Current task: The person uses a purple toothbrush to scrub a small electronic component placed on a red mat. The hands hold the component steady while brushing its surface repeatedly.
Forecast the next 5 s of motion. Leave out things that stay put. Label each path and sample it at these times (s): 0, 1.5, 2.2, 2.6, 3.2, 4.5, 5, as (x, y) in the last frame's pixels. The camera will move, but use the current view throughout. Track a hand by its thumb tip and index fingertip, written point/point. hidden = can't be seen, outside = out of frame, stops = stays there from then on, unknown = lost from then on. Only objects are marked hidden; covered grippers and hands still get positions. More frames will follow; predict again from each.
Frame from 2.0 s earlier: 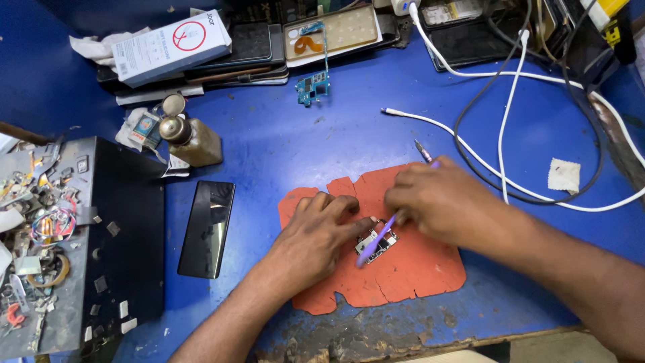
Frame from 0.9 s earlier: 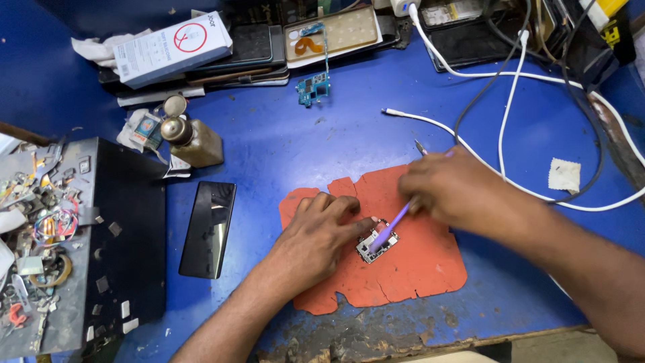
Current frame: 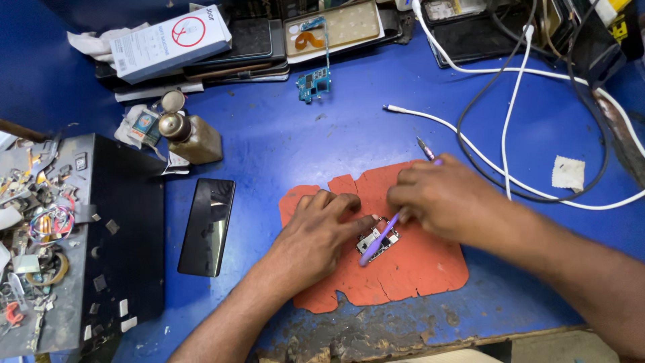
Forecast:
purple toothbrush: (390, 225) (415, 183) (416, 183) (416, 184) (400, 198) (397, 206) (397, 204)
small silver phone circuit board: (377, 241) (386, 238) (388, 235) (392, 234) (366, 246) stops
left hand: (337, 238)/(371, 224) (372, 259)/(369, 223) (385, 252)/(363, 213) (406, 255)/(366, 209) (347, 264)/(364, 223) (340, 257)/(366, 229) (339, 256)/(366, 220)
right hand: (413, 210)/(400, 206) (430, 170)/(429, 157) (434, 174)/(432, 159) (434, 175)/(432, 160) (412, 189)/(404, 185) (413, 196)/(407, 191) (407, 199)/(400, 193)

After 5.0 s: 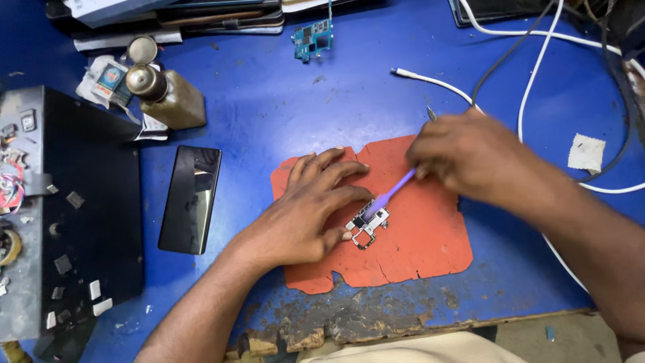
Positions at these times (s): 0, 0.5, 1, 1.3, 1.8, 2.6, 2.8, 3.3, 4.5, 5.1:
purple toothbrush: (403, 180) (386, 197) (385, 193) (394, 184) (399, 184) (385, 196) (392, 187) (399, 179) (395, 183) (394, 187)

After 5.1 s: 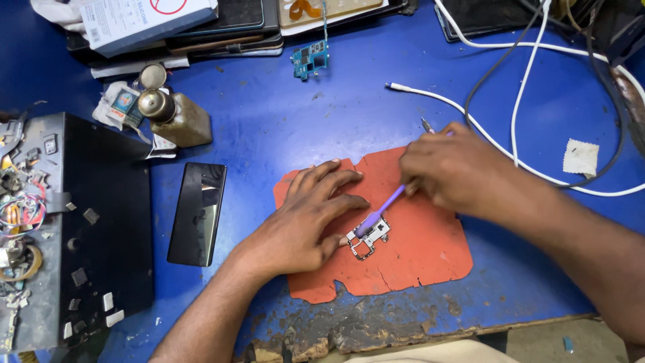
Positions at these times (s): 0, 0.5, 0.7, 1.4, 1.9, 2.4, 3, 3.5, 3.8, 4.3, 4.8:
purple toothbrush: (394, 197) (391, 199) (405, 185) (402, 188) (398, 190) (384, 201) (388, 202) (401, 189) (401, 189) (391, 198) (395, 194)
right hand: (420, 184)/(411, 186) (424, 189)/(415, 186) (419, 182)/(420, 174) (425, 182)/(420, 175) (418, 183)/(414, 181) stops

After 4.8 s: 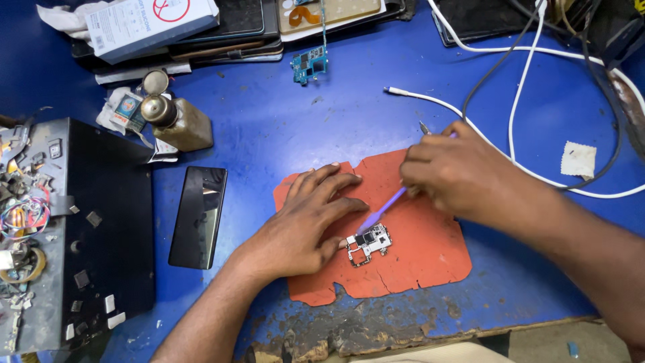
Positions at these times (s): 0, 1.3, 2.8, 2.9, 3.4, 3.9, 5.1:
purple toothbrush: (394, 198) (411, 162) (382, 220) (396, 193) (380, 224) (395, 193) (394, 195)
small silver phone circuit board: (369, 243) (372, 223) (364, 236) stops
left hand: (332, 244)/(363, 206) (376, 252)/(352, 203) (337, 248)/(367, 211) stops
right hand: (432, 190)/(414, 185) (436, 154)/(437, 141) (408, 201)/(397, 197) (412, 187)/(404, 184) (413, 203)/(404, 200) (410, 189)/(410, 183) (411, 189)/(408, 189)

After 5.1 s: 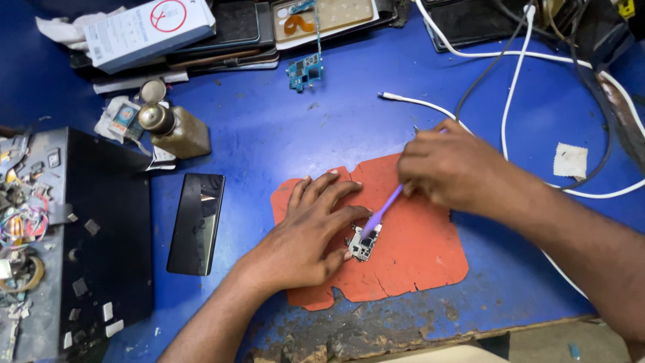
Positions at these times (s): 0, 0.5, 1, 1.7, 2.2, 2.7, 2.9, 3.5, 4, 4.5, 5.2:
purple toothbrush: (391, 200) (377, 228) (391, 197) (382, 214) (392, 197) (376, 229) (388, 201) (390, 197) (380, 223) (386, 212) (382, 230)
right hand: (407, 194)/(405, 193) (406, 205)/(403, 203) (407, 193)/(407, 189) (410, 200)/(404, 196) (405, 193)/(402, 191) (406, 209)/(403, 206) (411, 194)/(405, 191) (408, 192)/(405, 188) (408, 207)/(403, 203) (420, 199)/(410, 198) (410, 205)/(407, 205)

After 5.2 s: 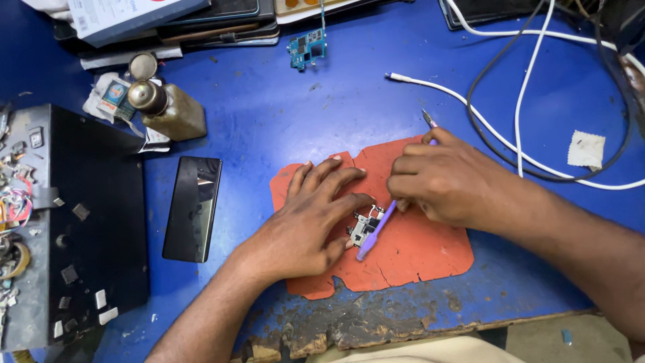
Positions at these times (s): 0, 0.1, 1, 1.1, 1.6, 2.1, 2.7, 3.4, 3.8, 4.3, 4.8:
purple toothbrush: (385, 219) (398, 200) (392, 206) (403, 186) (386, 213) (390, 200) (413, 183) (402, 199) (393, 216) (406, 193) (391, 210)
small silver phone circuit board: (366, 227) (368, 228) (366, 228) (366, 229) (366, 227) (366, 229) (370, 225) (377, 232) stops
left hand: (337, 241)/(369, 204) (338, 238)/(368, 203) (338, 239)/(368, 203) (340, 240)/(369, 204) (338, 239)/(368, 203) (339, 238)/(369, 203) (342, 233)/(370, 200) (348, 244)/(371, 224) stops
right hand: (416, 193)/(413, 193) (428, 193)/(412, 189) (421, 195)/(417, 192) (425, 175)/(420, 173) (418, 190)/(412, 191) (420, 191)/(407, 185) (431, 172)/(433, 158) (412, 189)/(417, 180) (418, 189)/(419, 187) (415, 182)/(416, 177) (417, 192)/(417, 188)

